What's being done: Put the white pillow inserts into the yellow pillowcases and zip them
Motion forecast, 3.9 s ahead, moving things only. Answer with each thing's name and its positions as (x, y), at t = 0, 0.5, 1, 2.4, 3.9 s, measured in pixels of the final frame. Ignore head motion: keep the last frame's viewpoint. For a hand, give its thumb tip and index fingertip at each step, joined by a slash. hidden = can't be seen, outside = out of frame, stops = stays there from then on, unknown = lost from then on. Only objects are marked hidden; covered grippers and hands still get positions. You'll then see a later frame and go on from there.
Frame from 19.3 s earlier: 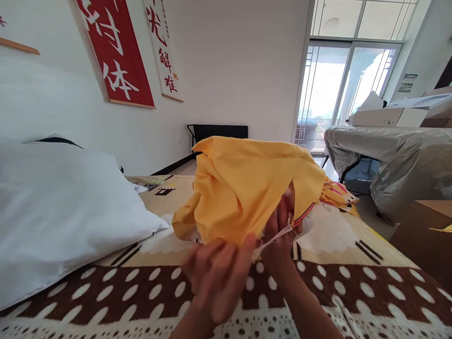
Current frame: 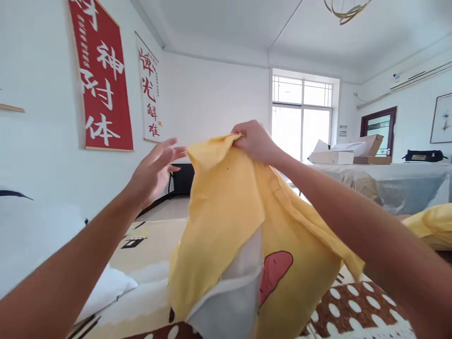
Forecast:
yellow pillowcase: (247, 231) (238, 233) (216, 244) (203, 175) (199, 222)
white pillow insert: (233, 297) (236, 308) (206, 302) (241, 210) (195, 302)
left hand: (176, 155)/(174, 144) (227, 144)/(227, 142) unknown
right hand: (233, 136)/(237, 142) (222, 131)/(221, 120) (306, 220)/(300, 216) (284, 132)/(283, 128) (217, 129)/(223, 133)

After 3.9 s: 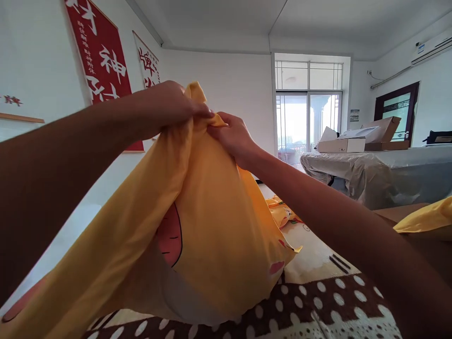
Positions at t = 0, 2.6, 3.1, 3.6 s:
yellow pillowcase: (191, 221) (261, 285) (236, 220) (216, 267)
white pillow insert: (187, 297) hidden (284, 283) (251, 330)
right hand: (201, 126)/(209, 130) (329, 167)/(331, 167) unknown

